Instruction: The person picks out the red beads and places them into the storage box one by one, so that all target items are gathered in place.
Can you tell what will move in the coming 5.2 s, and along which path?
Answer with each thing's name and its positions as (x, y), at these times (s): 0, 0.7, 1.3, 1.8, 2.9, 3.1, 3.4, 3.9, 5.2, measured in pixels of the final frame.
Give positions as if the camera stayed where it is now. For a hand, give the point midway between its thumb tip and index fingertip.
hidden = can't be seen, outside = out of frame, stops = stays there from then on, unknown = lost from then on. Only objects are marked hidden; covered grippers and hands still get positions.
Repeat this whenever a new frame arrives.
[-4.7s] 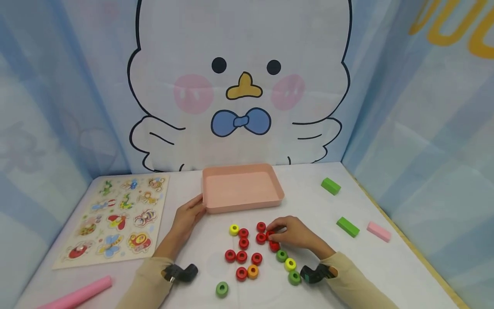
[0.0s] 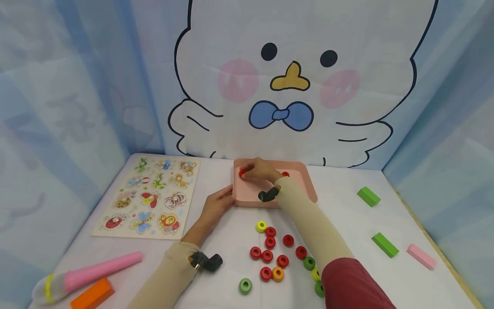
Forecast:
red bead: (289, 240) (289, 240) (289, 240) (289, 239) (266, 173) (263, 173) stops
right hand: (243, 174) (256, 172) (283, 220) (287, 239) (265, 175) (262, 173) (260, 174) (262, 170) (300, 247)

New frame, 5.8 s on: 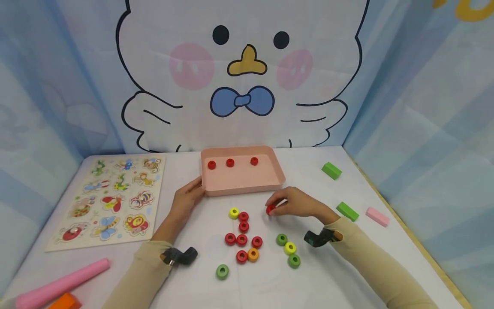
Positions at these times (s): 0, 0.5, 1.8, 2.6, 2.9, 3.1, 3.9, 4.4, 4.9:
red bead: (270, 209) (263, 170) stops
red bead: (257, 242) (257, 242) (257, 242) (257, 242) (257, 242) (257, 242) (248, 168) (241, 163) (241, 162)
right hand: (269, 209) (263, 170) (266, 165) (260, 225) (257, 240) (256, 243) (248, 169) (242, 162) (243, 161)

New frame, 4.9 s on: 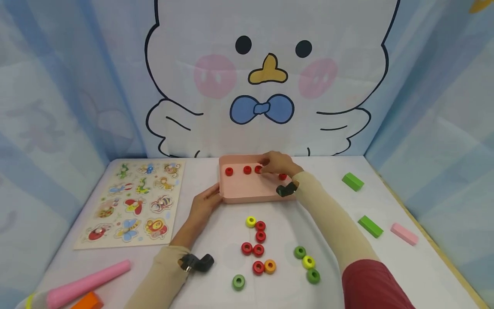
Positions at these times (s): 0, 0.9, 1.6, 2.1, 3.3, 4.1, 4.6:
red bead: (260, 226) (260, 226) (265, 218) (270, 182) stops
right hand: (260, 168) (265, 216) (265, 217) (271, 181) (270, 175) (266, 212) (259, 237)

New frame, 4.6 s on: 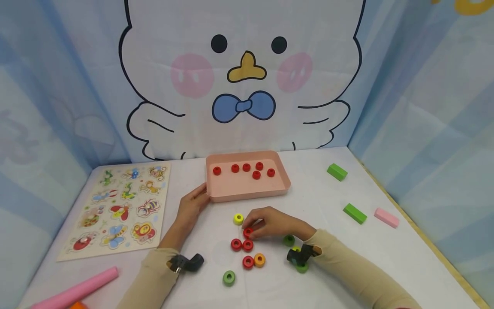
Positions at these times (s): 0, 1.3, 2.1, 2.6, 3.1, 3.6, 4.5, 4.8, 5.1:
red bead: (249, 233) (225, 178) stops
red bead: (248, 245) (248, 245) (248, 245) (248, 245) (247, 235) (243, 178) stops
right hand: (247, 232) (225, 177) (236, 188) (245, 231) (247, 233) (243, 178) (242, 178) (245, 179) (245, 197)

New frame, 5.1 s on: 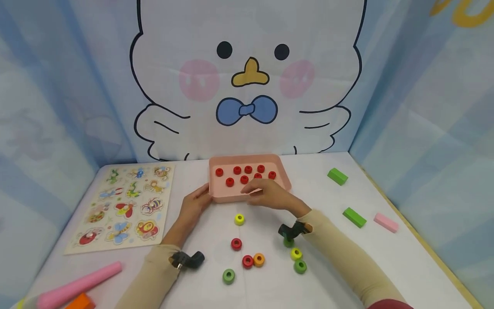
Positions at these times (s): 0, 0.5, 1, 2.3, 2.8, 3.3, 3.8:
red bead: (236, 244) (237, 243) (246, 214) (268, 185) stops
red bead: (248, 262) (248, 262) (248, 262) (248, 262) (248, 262) (247, 262) (248, 217)
right hand: (246, 197) (237, 243) (246, 214) (266, 183) (249, 224) (245, 264) (247, 225)

